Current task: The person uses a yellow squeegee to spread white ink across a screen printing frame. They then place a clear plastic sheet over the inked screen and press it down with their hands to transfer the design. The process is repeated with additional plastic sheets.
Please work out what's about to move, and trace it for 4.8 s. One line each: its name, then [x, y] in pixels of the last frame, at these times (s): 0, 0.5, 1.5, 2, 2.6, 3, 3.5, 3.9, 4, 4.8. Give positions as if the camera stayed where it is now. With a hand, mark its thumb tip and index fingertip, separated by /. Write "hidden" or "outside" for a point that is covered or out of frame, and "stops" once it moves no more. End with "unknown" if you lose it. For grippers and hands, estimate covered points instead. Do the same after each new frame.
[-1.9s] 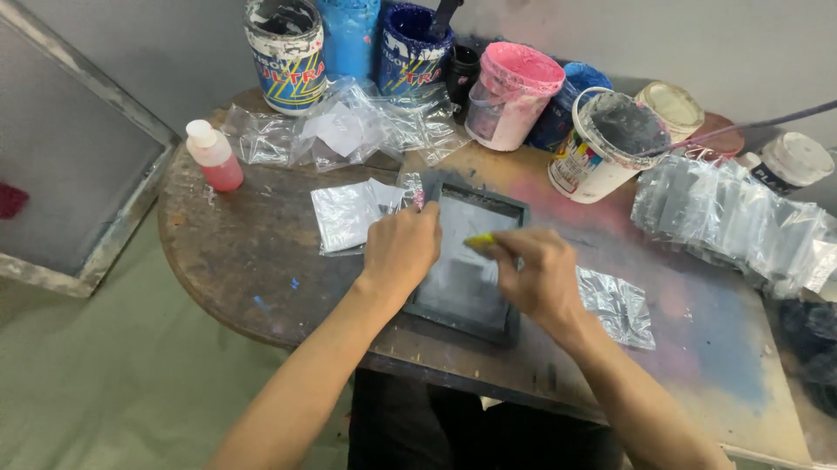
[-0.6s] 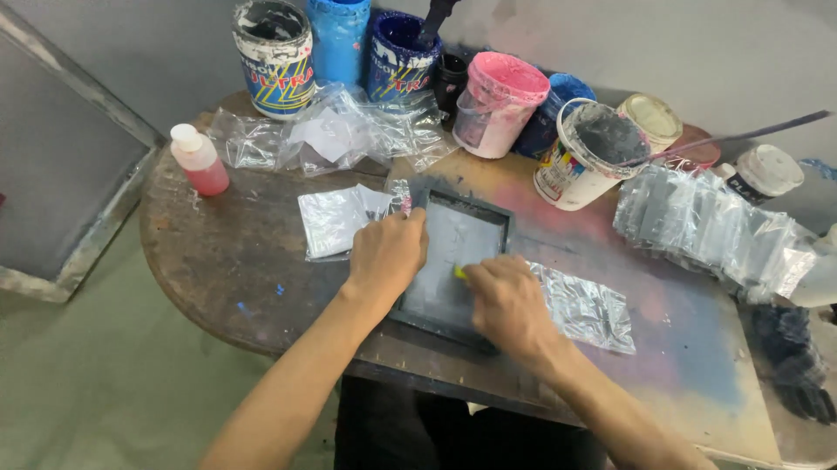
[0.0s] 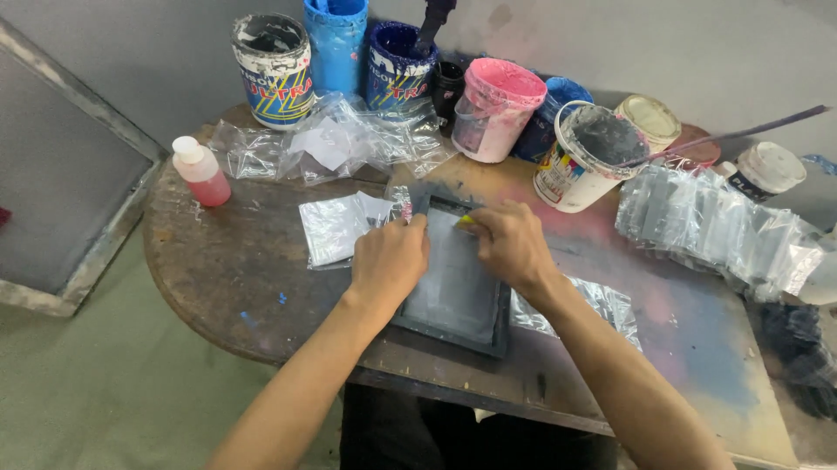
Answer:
yellow squeegee: [467, 222] [453, 297] [749, 369] stops
small black screen printing frame: [452, 272] [453, 271] [453, 272] [457, 270] [461, 261] [458, 259] [461, 262] [570, 300] [617, 319] [715, 360]
left hand: [417, 237]/[418, 239] [417, 238]/[417, 239] [419, 240]/[407, 244] [424, 234]/[409, 241] [424, 230]/[410, 244] [419, 230]/[405, 250] [423, 226]/[404, 248] [540, 261]/[522, 277] [587, 276]/[568, 289] [708, 331]/[676, 344]
right hand: [475, 226]/[472, 221] [467, 300]/[455, 298] [545, 304]/[533, 268] [542, 307]/[528, 288] [544, 307]/[531, 286] [545, 306]/[533, 287] [544, 306]/[546, 282] [665, 315]/[650, 305] [715, 333]/[698, 321] [812, 380]/[780, 366]

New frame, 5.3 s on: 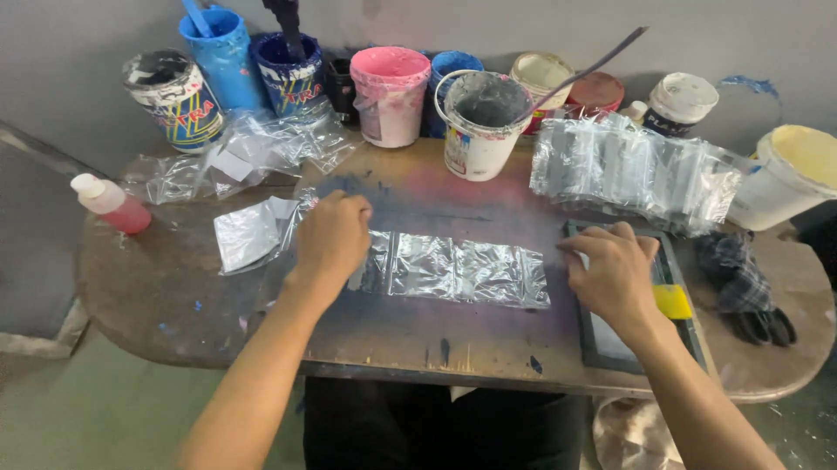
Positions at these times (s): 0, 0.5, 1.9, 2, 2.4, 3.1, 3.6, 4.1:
clear plastic sheet with gray printed bars: [445, 268] [443, 266] [496, 223] [519, 220] [665, 195] [667, 165] [650, 164] [640, 164]
left hand: [363, 216]/[365, 218] [352, 228]/[355, 223] [385, 197]/[389, 193] [406, 192]/[411, 191] [549, 154]/[560, 155] [569, 130]/[572, 126] [560, 134]/[558, 136] [545, 161]/[550, 157]
right hand: [571, 260]/[563, 249] [546, 260]/[541, 250] [626, 215]/[620, 209] [655, 213]/[652, 209] [799, 199]/[796, 195] [759, 166]/[764, 153] [744, 167]/[748, 162] [723, 168]/[715, 162]

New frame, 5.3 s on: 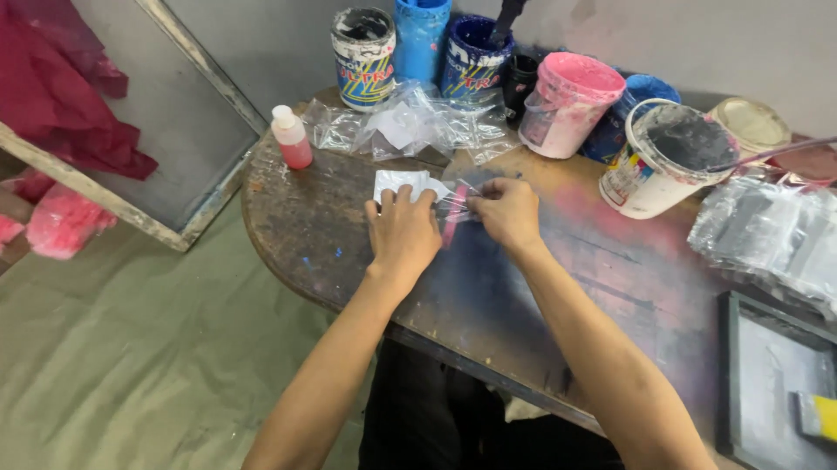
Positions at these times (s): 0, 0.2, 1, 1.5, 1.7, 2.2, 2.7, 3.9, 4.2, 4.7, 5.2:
clear plastic sheet: [447, 201] [447, 209] [534, 265] [556, 273] [556, 273] [549, 274] [542, 277] [558, 282] [566, 285] [579, 280] [583, 280]
left hand: [428, 213]/[433, 199] [410, 212]/[414, 199] [409, 226]/[405, 198] [477, 243]/[461, 244] [476, 237]/[468, 241] [493, 241]/[465, 214] [457, 250]/[455, 196] [457, 269]/[463, 274] [453, 270]/[457, 272] [471, 269]/[473, 275] [478, 256]/[479, 250]
right hand: [471, 203]/[478, 192] [483, 211]/[492, 195] [629, 283]/[633, 253] [647, 299]/[647, 263] [649, 300]/[649, 263] [646, 302]/[646, 264] [648, 302]/[649, 263] [565, 302]/[579, 272] [579, 301]/[593, 272] stops

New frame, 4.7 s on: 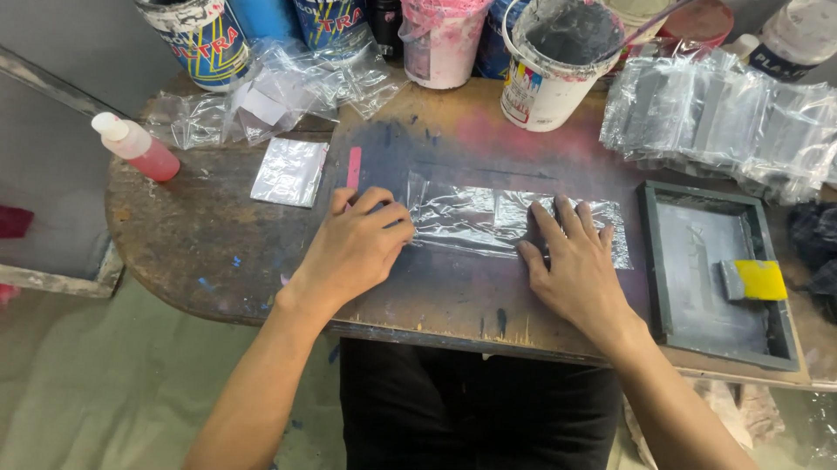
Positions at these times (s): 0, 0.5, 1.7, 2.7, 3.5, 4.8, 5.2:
left hand: [399, 235]/[405, 241] [399, 222]/[400, 214] [466, 234]/[445, 183] [441, 246]/[435, 185] [479, 305]/[479, 289] [475, 232]/[454, 185] [478, 247]/[454, 188]
right hand: [522, 243]/[535, 206] [523, 241]/[534, 207] [512, 247]/[547, 205] [532, 241]/[562, 201] [480, 240]/[478, 235] [529, 249]/[568, 208] [531, 252]/[578, 204]

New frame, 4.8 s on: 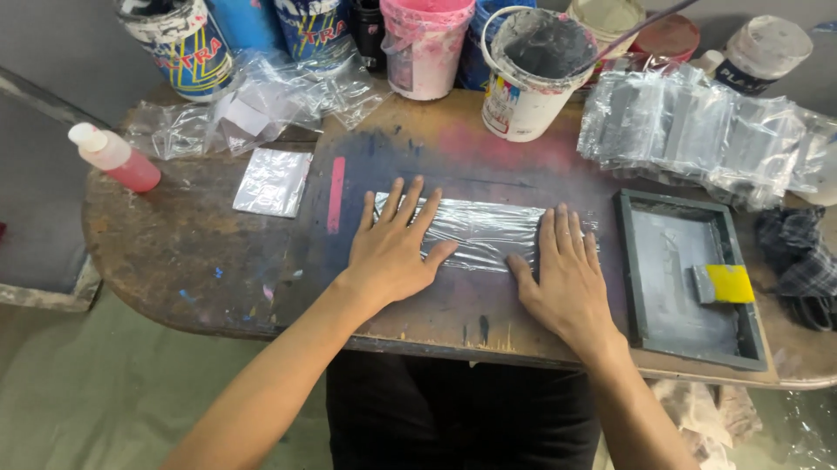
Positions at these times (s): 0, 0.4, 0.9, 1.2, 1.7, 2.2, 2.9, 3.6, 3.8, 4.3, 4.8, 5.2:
yellow squeegee: [725, 283] [725, 283] [725, 283] [725, 283] [725, 283] [725, 283] [725, 283] [725, 283] [725, 283] [725, 283] [609, 242] [610, 242]
small black screen printing frame: [688, 277] [688, 277] [688, 277] [688, 277] [688, 277] [688, 277] [693, 278] [589, 234] stops
clear plastic sheet: [484, 235] [485, 237] [481, 235] [484, 231] [489, 233] [416, 214] stops
left hand: [457, 241]/[436, 195] [460, 255]/[436, 197] [458, 253]/[435, 196] [461, 248]/[439, 195] [444, 240]/[439, 197] [523, 267]/[517, 236] [651, 301]/[627, 290] [542, 258]/[523, 235] [542, 259]/[523, 237] [541, 258]/[521, 235] [532, 248]/[534, 193] [547, 283]/[540, 202]
right hand: [510, 257]/[548, 216] [512, 259]/[556, 211] [551, 257]/[589, 212] [558, 259]/[597, 214] [559, 258]/[597, 213] [782, 301]/[793, 282] [753, 329]/[755, 298] [638, 272]/[645, 251] [638, 272]/[646, 250] [635, 272]/[642, 253] [640, 241]/[654, 241] [628, 242]/[648, 245]

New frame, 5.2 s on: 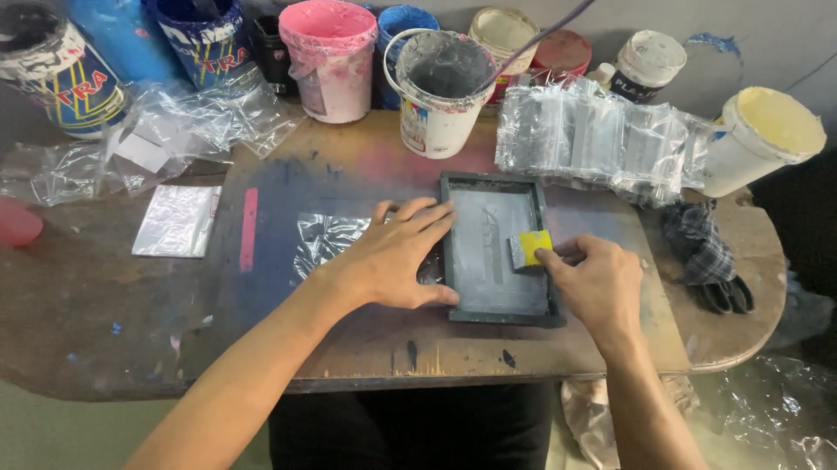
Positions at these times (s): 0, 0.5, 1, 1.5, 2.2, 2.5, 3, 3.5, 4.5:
yellow squeegee: [531, 249] [511, 239] [501, 233] [503, 224] [498, 212] [494, 248] [505, 217] [479, 229] [502, 249]
right hand: [541, 251]/[562, 251] [519, 239]/[532, 238] [497, 243]/[506, 242] [507, 231]/[504, 220] [508, 216]/[501, 209] [500, 252]/[492, 253] [517, 221]/[513, 212] [491, 225]/[482, 229] [514, 249]/[503, 248]

